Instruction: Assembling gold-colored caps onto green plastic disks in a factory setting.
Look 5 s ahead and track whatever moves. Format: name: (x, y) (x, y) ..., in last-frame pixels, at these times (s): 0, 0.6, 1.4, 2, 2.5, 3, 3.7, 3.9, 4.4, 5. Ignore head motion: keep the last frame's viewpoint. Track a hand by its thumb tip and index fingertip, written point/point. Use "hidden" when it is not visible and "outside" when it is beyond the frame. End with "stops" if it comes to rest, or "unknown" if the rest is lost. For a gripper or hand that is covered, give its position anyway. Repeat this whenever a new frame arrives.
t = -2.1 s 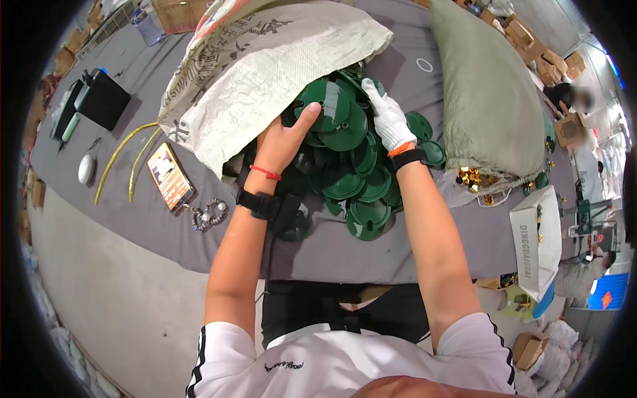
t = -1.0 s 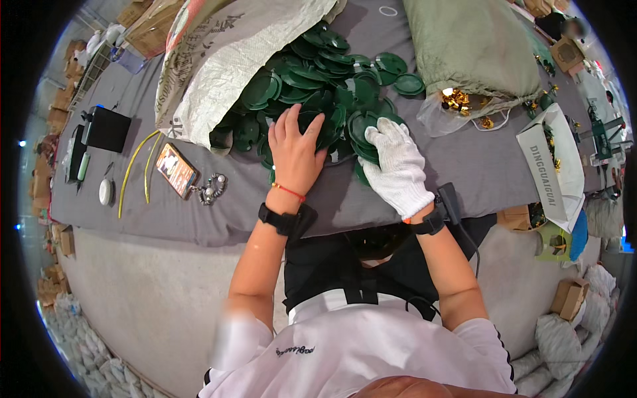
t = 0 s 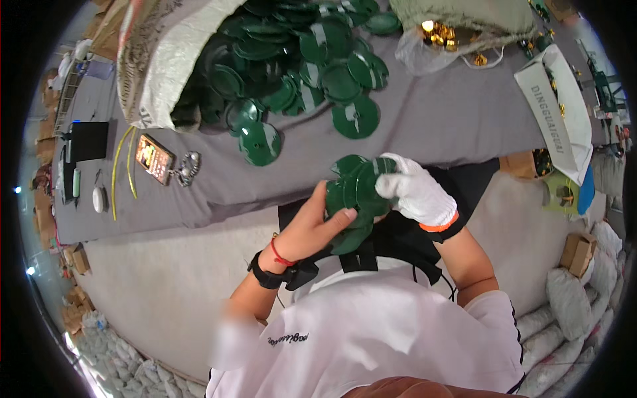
stack of green plastic disks: (353, 199) (373, 233) (365, 229) (360, 221) (360, 221) (354, 228) (351, 231) (348, 233) (353, 233) (354, 236)
gold cap: hidden hidden hidden hidden hidden (445, 117) (387, 213) (371, 230) (378, 240) (374, 241)
bunch of gold caps: (439, 36) (439, 36) (439, 36) (439, 36) (428, 53) (432, 83) stops
left hand: (352, 212)/(344, 185) (356, 212)/(362, 204) (370, 241)/(382, 214) (366, 230)/(374, 208) (365, 232)/(375, 208) (358, 239)/(372, 211) (353, 244)/(366, 211) (354, 249)/(363, 217) (360, 250)/(369, 219) (364, 249)/(369, 219)
right hand: (376, 187)/(370, 174) (384, 235)/(383, 197) (380, 221)/(381, 197) (458, 19)/(458, 19) (437, 33)/(446, 31) (485, 69)/(473, 56) (387, 220)/(382, 200) (374, 234)/(371, 224) (376, 247)/(386, 246) (374, 227)/(379, 242)

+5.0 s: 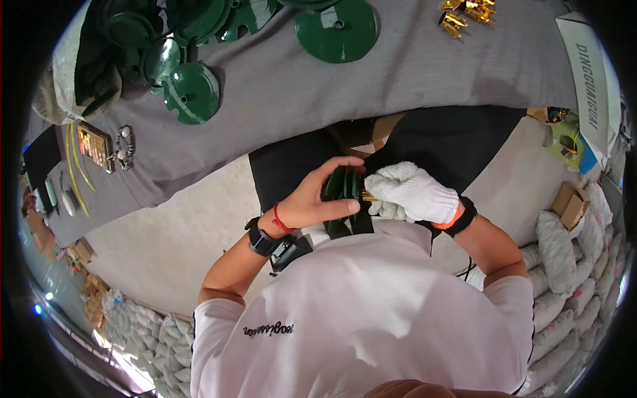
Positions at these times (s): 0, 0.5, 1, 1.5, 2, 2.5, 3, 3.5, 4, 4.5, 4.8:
stack of green plastic disks: (342, 191) (327, 183) (337, 188) (338, 187) (336, 190) (342, 200) (335, 195) (323, 186) (302, 118) hidden hidden
gold cap: (453, 24) (453, 24) (364, 175) (363, 186) (358, 197) (364, 202) (355, 199) hidden hidden hidden hidden
left hand: (356, 211)/(360, 165) (339, 189)/(342, 144) (344, 204)/(351, 171) (351, 218)/(351, 166) (344, 212)/(347, 165) (349, 213)/(354, 172) (356, 210)/(344, 172) (329, 167)/(333, 152) (320, 120)/(314, 114) (305, 135)/(303, 116) (306, 145)/(306, 126)
right hand: (367, 179)/(374, 198) (450, 42)/(466, 21) (357, 183)/(361, 181) (363, 198)/(373, 199) (361, 213)/(366, 206) (369, 218)/(373, 212) (355, 207)/(362, 208) (383, 160)/(388, 166) (414, 99)/(408, 92) (368, 86)/(367, 83) (351, 94)/(351, 90)

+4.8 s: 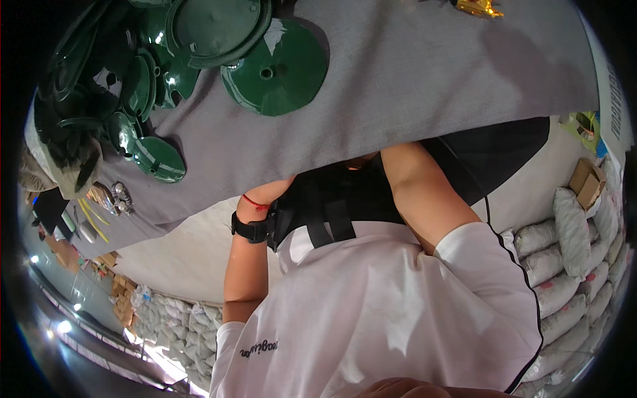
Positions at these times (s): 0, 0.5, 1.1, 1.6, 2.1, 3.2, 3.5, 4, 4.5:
left hand: (295, 158)/(291, 140) (272, 159)/(274, 143) (262, 131)/(263, 119) (261, 127)/(260, 117) (253, 126)/(257, 116) (279, 162)/(271, 140) (275, 159)/(271, 140) (291, 135)/(281, 115) (296, 142)/(290, 126)
right hand: (341, 90)/(342, 84) (342, 104)/(343, 100) (366, 93)/(363, 76) (369, 88)/(368, 79) (366, 77)/(357, 75) (323, 88)/(320, 78) (340, 92)/(337, 81) (376, 289)/(360, 251) outside/(405, 377)

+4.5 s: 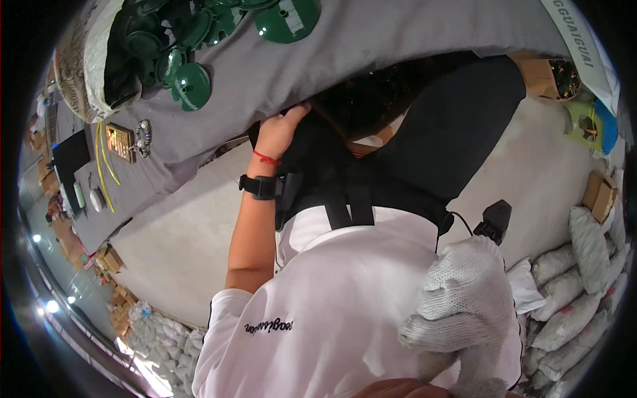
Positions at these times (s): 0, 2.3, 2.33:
left hand: (308, 106)/(304, 99) (347, 137)/(357, 117) (348, 141)/(355, 115)
right hand: outside/(420, 353) (349, 144)/(357, 140) (350, 143)/(356, 142)

